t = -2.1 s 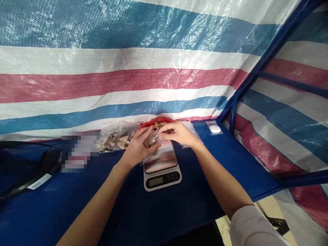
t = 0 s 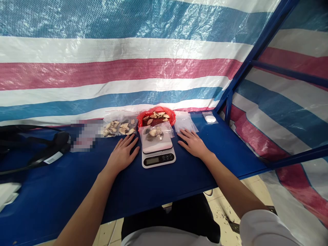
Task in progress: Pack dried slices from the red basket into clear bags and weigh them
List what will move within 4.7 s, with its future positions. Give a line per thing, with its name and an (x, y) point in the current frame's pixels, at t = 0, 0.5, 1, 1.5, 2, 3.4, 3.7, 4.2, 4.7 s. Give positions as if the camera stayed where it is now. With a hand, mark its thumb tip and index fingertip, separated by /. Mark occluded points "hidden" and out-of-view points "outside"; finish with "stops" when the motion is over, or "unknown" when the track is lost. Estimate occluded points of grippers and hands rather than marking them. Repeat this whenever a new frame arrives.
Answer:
left hand: (139, 148)/(139, 138) (138, 145)/(138, 137) (149, 134)/(152, 127) (150, 132)/(152, 126) (160, 117)/(161, 118) (157, 119)/(156, 123) (153, 119)/(154, 123) (152, 121)/(152, 125) (152, 122)/(152, 125)

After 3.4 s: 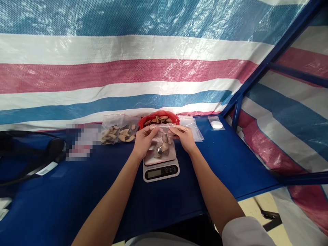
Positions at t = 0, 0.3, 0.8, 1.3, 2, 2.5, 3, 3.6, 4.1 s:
left hand: (161, 128)/(160, 131) (156, 128)/(157, 131) (156, 130)/(155, 133) (156, 131)/(155, 134) (155, 132)/(154, 134) (153, 132)/(153, 134) (155, 133)/(154, 134) (156, 134)/(155, 134) (158, 135)/(157, 137)
right hand: (170, 128)/(169, 130) (171, 128)/(170, 131) (172, 128)/(171, 131) (172, 129)/(172, 129) (172, 128)/(172, 130) (171, 129)/(171, 130) (169, 130)/(168, 130) (166, 132)/(167, 134) (166, 133)/(166, 134)

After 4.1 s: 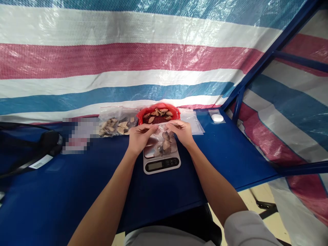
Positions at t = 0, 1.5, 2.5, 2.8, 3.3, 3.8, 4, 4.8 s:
clear zip bag with dried slices: (165, 139) (162, 138) (161, 138) (162, 138) (163, 138) (162, 137) (162, 138) (156, 134)
left hand: (158, 127)/(157, 129) (162, 124)/(160, 127) (162, 124)/(161, 127) (160, 124)/(158, 128) (161, 124)/(157, 131) (159, 123)/(157, 128) (160, 124)/(157, 128) (154, 119)/(154, 125)

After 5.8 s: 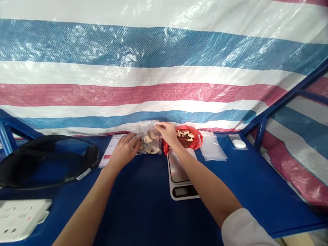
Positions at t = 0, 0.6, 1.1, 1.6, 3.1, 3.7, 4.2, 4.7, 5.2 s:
clear zip bag with dried slices: (151, 137) (150, 141) (150, 142) (151, 143) (153, 138) stops
clear zip bag: hidden hidden hidden hidden (213, 145) (213, 145) (213, 145) (213, 147) (195, 164)
left hand: (139, 142)/(141, 138) (141, 144)/(144, 139) (143, 144)/(145, 138) (144, 144)/(146, 138) (164, 166)/(163, 155) (165, 165)/(163, 154) (165, 165)/(163, 155) (164, 161)/(164, 155) (187, 152)/(184, 147)
right hand: (155, 126)/(153, 127) (145, 138)/(144, 133) (150, 145)/(148, 135) (156, 145)/(153, 137) (203, 162)/(200, 152) (205, 149)/(203, 143) (208, 149)/(205, 148) (218, 150)/(214, 148) (211, 155)/(203, 154)

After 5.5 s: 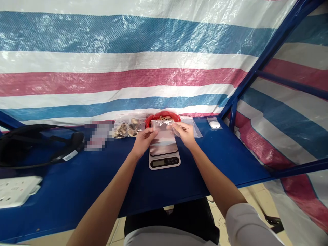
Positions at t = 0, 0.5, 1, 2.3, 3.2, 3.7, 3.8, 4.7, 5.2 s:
clear zip bag: (163, 133) (150, 129) (147, 138) (148, 135) (157, 129) (156, 127) (156, 128) (153, 127) (148, 126)
left hand: (159, 132)/(158, 132) (145, 123)/(145, 125) (149, 125)/(149, 127) (150, 124)/(146, 132) (163, 133)/(154, 114) (160, 129)/(157, 118) (160, 129)/(157, 117) (159, 126)/(156, 118) (154, 122)/(152, 116)
right hand: (172, 125)/(168, 126) (163, 116)/(159, 116) unknown

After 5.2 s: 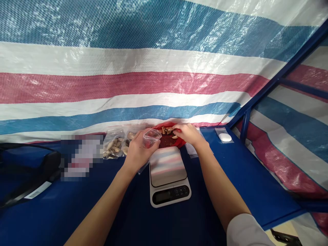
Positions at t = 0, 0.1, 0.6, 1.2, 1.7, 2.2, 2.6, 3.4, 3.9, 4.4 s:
clear zip bag: (150, 145) (149, 145) (149, 146) (150, 146) (150, 147) (153, 153) (154, 154) (151, 151) stops
bunch of pale dried slices: (171, 131) (171, 131) (168, 130) (166, 133) (163, 132) (161, 141) (160, 143) hidden hidden hidden
left hand: (158, 140)/(155, 131) (158, 140)/(154, 131) (158, 140)/(155, 131) (160, 141)/(156, 132) (162, 144)/(158, 130) (167, 149)/(165, 135) (167, 150)/(166, 135) (162, 144)/(157, 131) (163, 145)/(158, 131) (165, 145)/(160, 134)
right hand: (175, 132)/(170, 130) (175, 131)/(170, 128) (170, 131)/(167, 128) (168, 134)/(166, 133) (166, 133)/(163, 130) (162, 142)/(162, 148) (161, 145)/(159, 150) (175, 132)/(171, 133) (174, 136)/(173, 136) (172, 138)/(169, 136)

